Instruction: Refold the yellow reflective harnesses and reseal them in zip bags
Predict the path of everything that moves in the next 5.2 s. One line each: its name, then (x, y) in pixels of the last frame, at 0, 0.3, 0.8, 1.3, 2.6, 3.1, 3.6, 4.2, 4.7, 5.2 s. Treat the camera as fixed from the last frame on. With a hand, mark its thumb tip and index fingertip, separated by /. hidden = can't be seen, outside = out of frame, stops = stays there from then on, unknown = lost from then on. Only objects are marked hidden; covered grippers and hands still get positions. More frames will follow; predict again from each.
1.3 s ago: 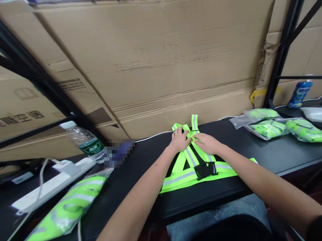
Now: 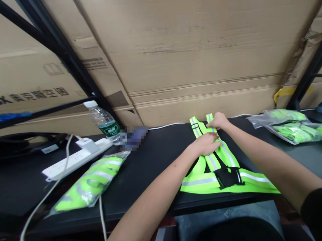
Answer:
yellow reflective harness: (219, 164) (219, 164) (220, 163) (219, 162) (217, 162) (219, 163) (217, 161) (217, 162) (220, 161) (213, 159)
left hand: (221, 142)/(219, 142) (221, 144)/(220, 142) (220, 142)/(219, 139) (220, 144)/(220, 136) (222, 145)/(218, 136) (222, 132)/(220, 125) (187, 199)/(188, 179) (214, 213)/(218, 185) (238, 211)/(231, 180) (234, 206)/(230, 181)

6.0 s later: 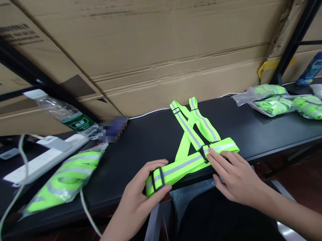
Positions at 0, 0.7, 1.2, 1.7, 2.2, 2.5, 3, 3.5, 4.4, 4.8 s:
yellow reflective harness: (196, 144) (205, 135) (202, 135) (201, 134) (200, 133) (201, 145) (202, 149) (201, 135) (199, 134) (199, 140)
left hand: (165, 184)/(163, 168) (217, 131)/(211, 123) (229, 140)/(234, 135) (233, 144)/(239, 129) (214, 152)/(213, 150) (203, 189)/(202, 166) (201, 178)/(206, 168) (193, 145)/(197, 149) (191, 146)/(193, 146) (199, 161)/(197, 152)
right hand: (215, 175)/(205, 157) (212, 174)/(204, 155) (211, 178)/(206, 157) (232, 167)/(222, 164) (229, 156)/(222, 149) (224, 177)/(219, 160) (234, 173)/(222, 170) (212, 143)/(216, 145) (208, 140)/(209, 137) (213, 177)/(210, 147)

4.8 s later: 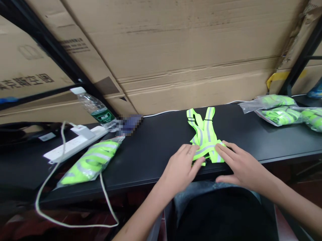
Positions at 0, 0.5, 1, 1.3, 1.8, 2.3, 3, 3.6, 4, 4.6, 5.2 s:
yellow reflective harness: (205, 141) (208, 144) (209, 136) (208, 135) (206, 154) (208, 154) (211, 155) (208, 139) stops
left hand: (204, 159)/(202, 151) (207, 165)/(204, 163) (206, 138)/(197, 139) (203, 139)/(198, 139) (200, 183)/(202, 167) (194, 172)/(203, 172) (208, 177)/(210, 172) (203, 136)/(201, 138) (199, 138)/(197, 141) (200, 136)/(196, 132) (201, 136)/(202, 133)
right hand: (215, 176)/(214, 148) (224, 160)/(222, 158) (216, 139)/(216, 135) (215, 156)/(208, 141) (219, 176)/(211, 157) (218, 174)/(210, 156) (222, 171)/(214, 160) (210, 137)/(222, 139) (206, 134)/(210, 138) (213, 134)/(215, 137) (213, 137)/(205, 133)

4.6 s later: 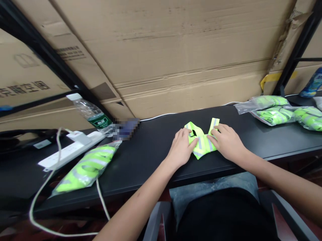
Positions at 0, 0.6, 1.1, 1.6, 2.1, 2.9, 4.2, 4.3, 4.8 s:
left hand: (197, 138)/(193, 134) (197, 137)/(199, 134) (198, 144)/(198, 140) (201, 133)/(190, 137) (205, 127)/(197, 135) (196, 142)/(192, 133) (206, 162)/(202, 143) (207, 161)/(203, 143) (203, 152)/(203, 145)
right hand: (209, 135)/(212, 138) (209, 138)/(202, 134) (208, 140)/(202, 140) (207, 142)/(199, 140) (201, 144)/(200, 143) (200, 144)/(195, 141) (208, 138)/(204, 137) (209, 137)/(204, 137) (209, 145)/(211, 142)

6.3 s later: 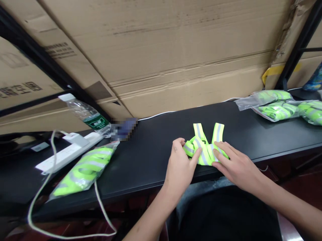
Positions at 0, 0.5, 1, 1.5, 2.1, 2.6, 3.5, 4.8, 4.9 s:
yellow reflective harness: (206, 149) (207, 150) (207, 152) (209, 149) (207, 146) (201, 146) (220, 138) (219, 141) (219, 142)
clear zip bag: (248, 102) (248, 102) (248, 102) (248, 102) (248, 102) (248, 102) (247, 101) (181, 135) (181, 134)
left hand: (198, 148)/(187, 142) (197, 150)/(198, 140) (209, 177)/(205, 151) (207, 151)/(205, 157) (202, 136)/(202, 129) (187, 133)/(189, 128) (241, 112)/(245, 105) (197, 141)/(189, 116) (199, 140)/(190, 116)
right hand: (215, 163)/(211, 153) (215, 163)/(213, 152) (215, 171)/(211, 153) (211, 150)/(218, 150) (209, 134)/(209, 135) (200, 153)/(189, 143) (212, 157)/(211, 136) (215, 161)/(212, 138) (216, 168)/(212, 141)

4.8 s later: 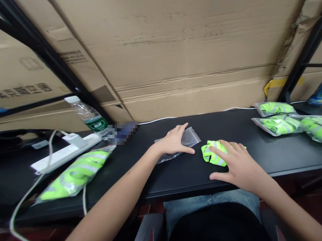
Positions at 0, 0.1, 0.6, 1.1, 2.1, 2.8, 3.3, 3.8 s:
yellow reflective harness: (217, 153) (217, 155) (226, 180) (227, 186) (217, 144) (208, 150) (205, 141) (210, 141)
clear zip bag: (179, 144) (179, 143) (182, 146) (182, 148) (186, 155) (180, 155) (176, 150) (179, 151)
left hand: (195, 151)/(189, 124) (197, 150)/(190, 124) (197, 156)/(197, 128) (198, 158)/(200, 130) (203, 167)/(208, 133) (205, 164)/(207, 137) (205, 155)/(201, 136) (203, 161)/(204, 147)
right hand: (212, 175)/(210, 150) (213, 183)/(210, 152) (240, 184)/(218, 178) (244, 186)/(222, 183) (229, 146)/(211, 139) (215, 150)/(209, 145) (210, 142)/(208, 140) (206, 146)/(208, 138)

